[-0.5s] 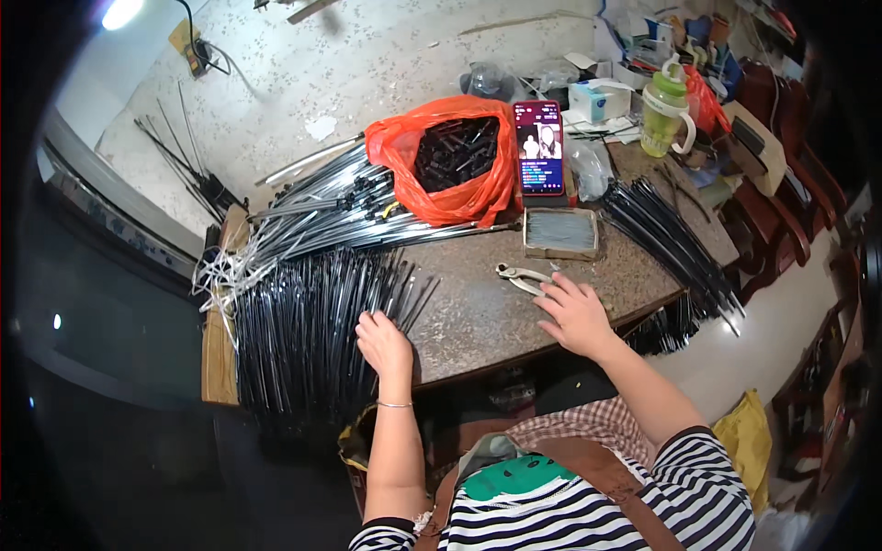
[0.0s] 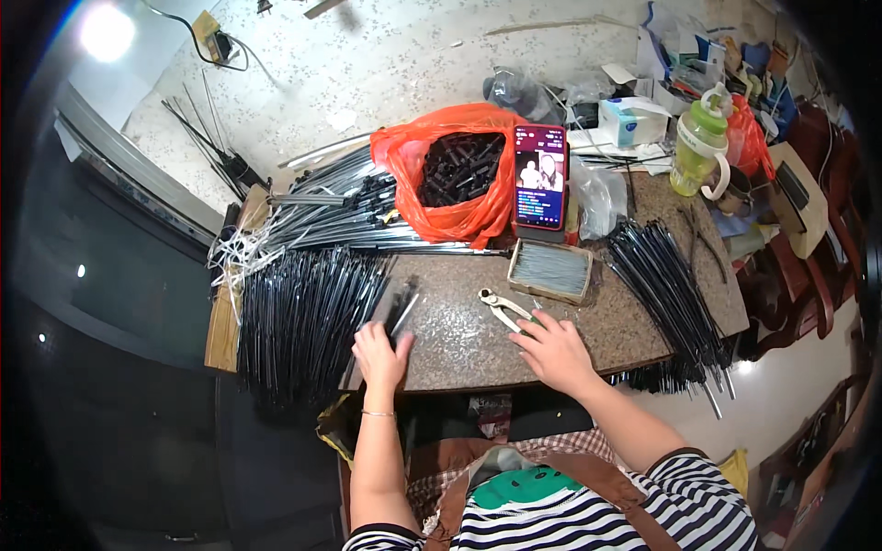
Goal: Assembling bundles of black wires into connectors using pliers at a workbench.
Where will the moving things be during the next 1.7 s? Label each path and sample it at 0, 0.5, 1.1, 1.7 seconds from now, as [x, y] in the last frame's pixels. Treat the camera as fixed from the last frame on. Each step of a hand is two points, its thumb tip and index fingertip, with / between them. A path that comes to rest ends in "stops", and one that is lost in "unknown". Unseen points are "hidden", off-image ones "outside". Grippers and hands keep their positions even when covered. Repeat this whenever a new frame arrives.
small bundle of black wires: [394, 322] [434, 395] [384, 519] [347, 408]
left hand: [418, 356]/[390, 338] [433, 414]/[431, 403] [413, 440]/[407, 408] [304, 365]/[302, 361]
right hand: [534, 371]/[524, 353] [553, 386]/[535, 371] [362, 519]/[359, 497] [330, 413]/[335, 365]

